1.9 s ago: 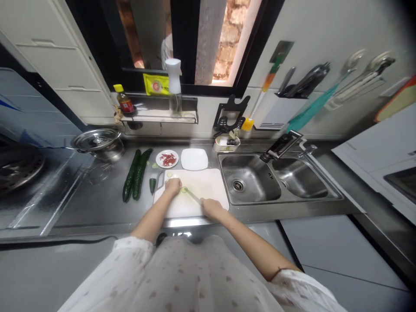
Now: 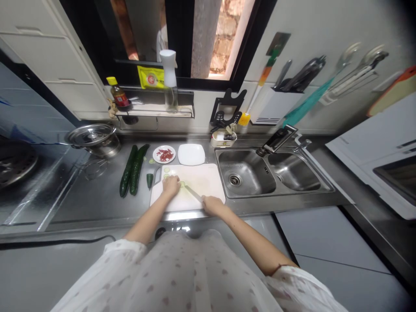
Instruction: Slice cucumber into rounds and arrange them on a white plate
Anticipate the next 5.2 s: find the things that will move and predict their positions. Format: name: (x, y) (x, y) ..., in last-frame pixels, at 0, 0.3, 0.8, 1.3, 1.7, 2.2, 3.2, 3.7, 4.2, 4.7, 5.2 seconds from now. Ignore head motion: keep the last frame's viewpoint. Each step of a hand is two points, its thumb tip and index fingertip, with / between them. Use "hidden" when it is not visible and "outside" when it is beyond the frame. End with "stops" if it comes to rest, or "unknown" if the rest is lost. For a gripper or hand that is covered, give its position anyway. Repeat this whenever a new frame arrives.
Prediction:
kitchen knife with black handle: (197, 196) (201, 191) (200, 186) (198, 185) (198, 184) (198, 185) (197, 184) (198, 185) (197, 184) (197, 185) (192, 194)
round cucumber slice: (182, 184) (182, 184) (182, 183) (183, 183) (176, 193) (166, 193) (165, 194) (165, 194) hidden hidden hidden
round cucumber slice: hidden hidden hidden hidden (167, 170) (167, 170) (165, 171) (166, 169) (178, 178) (180, 184) (180, 183)
left hand: (179, 183)/(178, 181) (180, 183)/(179, 182) (181, 183)/(180, 183) (182, 183)/(181, 183) (176, 193)/(173, 195) (163, 193)/(162, 194) (165, 172)/(163, 170) (165, 170)/(165, 169) (175, 177)/(176, 175) (176, 181)/(177, 178) (176, 181)/(176, 178)
right hand: (204, 203)/(203, 202) (205, 197)/(205, 197) (203, 192)/(203, 191) (202, 192)/(202, 190) (202, 192)/(201, 190) (202, 192)/(201, 190) (202, 192)/(201, 190) (202, 192)/(201, 191) (202, 192)/(201, 190) (202, 193)/(201, 191) (198, 201)/(197, 200)

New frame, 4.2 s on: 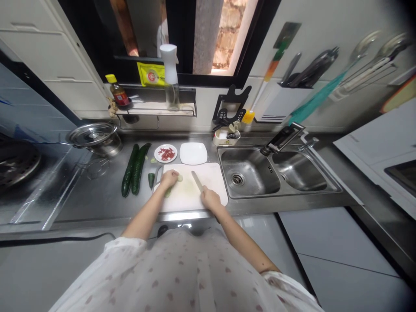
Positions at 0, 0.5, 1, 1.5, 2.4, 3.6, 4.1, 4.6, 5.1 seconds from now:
kitchen knife with black handle: (199, 184) (199, 185) (194, 194) (193, 194) (192, 192) (191, 192) (191, 192) (192, 194) (190, 190)
right hand: (204, 192)/(203, 190) (204, 193)/(203, 191) (200, 202)/(199, 200) (199, 203)/(198, 201) (199, 201)/(196, 198) (198, 200)/(195, 198) (198, 201)/(195, 198) (200, 203)/(197, 201) (198, 200)/(195, 196)

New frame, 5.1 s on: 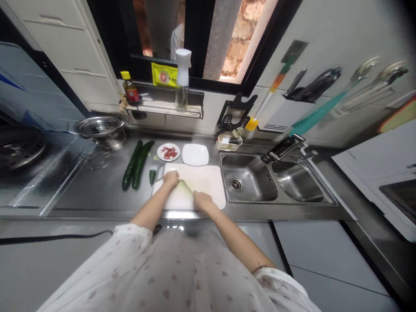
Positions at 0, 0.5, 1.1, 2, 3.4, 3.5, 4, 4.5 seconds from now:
kitchen knife with black handle: (190, 190) (189, 188) (195, 197) (198, 201) (204, 198) (210, 193) (220, 186) (218, 182)
round cucumber slice: (181, 183) (181, 183) (182, 184) (180, 184) (166, 194) (166, 194) (166, 194) hidden
left hand: (180, 179)/(177, 177) (180, 179)/(177, 177) (177, 180)/(179, 177) (177, 182)/(178, 182) (162, 195)/(162, 193) (162, 195)/(162, 193) (162, 195)/(163, 192) (172, 182)/(173, 179)
right hand: (196, 200)/(194, 197) (198, 196)/(195, 195) (200, 205)/(197, 202) (201, 206)/(199, 205) (202, 200)/(202, 200) (207, 195)/(206, 196) (217, 185)/(215, 187) (217, 186)/(220, 186)

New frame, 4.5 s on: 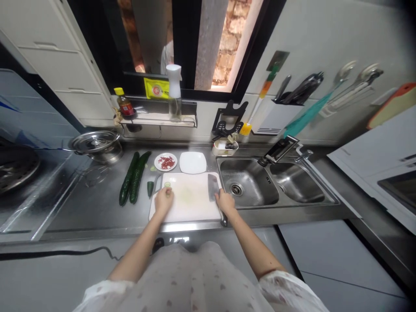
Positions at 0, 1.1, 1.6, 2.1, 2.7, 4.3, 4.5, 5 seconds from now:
white square plate: (193, 162) (194, 162) (193, 162) (193, 178) (191, 192) stops
left hand: (170, 193)/(171, 190) (183, 172)/(182, 173) (182, 172)/(182, 173) (178, 193)/(177, 196) (175, 207)/(175, 209) (164, 206)/(161, 205) stops
right hand: (216, 194)/(220, 192) (206, 171)/(207, 171) unknown

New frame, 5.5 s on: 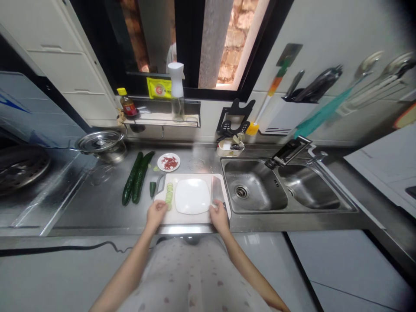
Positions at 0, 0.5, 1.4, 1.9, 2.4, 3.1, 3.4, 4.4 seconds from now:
round cucumber slice: (168, 206) (180, 191) (186, 189) (186, 191) (186, 185) (191, 189) (191, 186) (191, 184)
left hand: (167, 204)/(165, 205) (179, 189)/(176, 188) (179, 187)/(177, 185) (185, 186)/(184, 184) (188, 188)/(185, 179) (190, 188)/(189, 181) (188, 187)/(189, 180) (188, 184)/(190, 180)
right hand: (211, 206)/(213, 201) (195, 187)/(193, 184) (190, 185)/(188, 188) (190, 186)/(188, 189) (191, 186)/(189, 189) (195, 188)/(194, 190) stops

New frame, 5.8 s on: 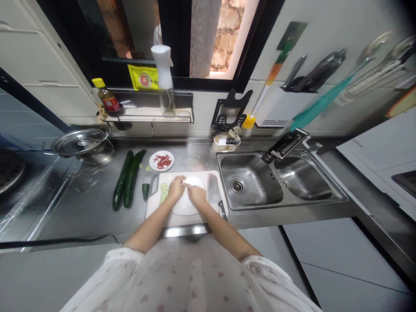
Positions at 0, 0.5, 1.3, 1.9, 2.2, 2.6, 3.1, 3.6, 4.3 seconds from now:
round cucumber slice: hidden hidden hidden (162, 206) (162, 206) (162, 205) (165, 199) (175, 196) (179, 190)
left hand: (184, 183)/(186, 179) (184, 183)/(186, 179) (180, 185)/(181, 178) (156, 205)/(155, 201) (161, 207)/(156, 206) (159, 207)/(157, 208) (164, 198)/(161, 200) (172, 195)/(169, 196) (174, 185)/(184, 194)
right hand: (189, 188)/(187, 185) (189, 188)/(187, 186) (190, 187)/(190, 187) (197, 199)/(195, 198) (197, 200)/(193, 199) (197, 201)/(194, 200) (194, 195)/(191, 193) (182, 192)/(180, 187) (183, 186)/(182, 188)

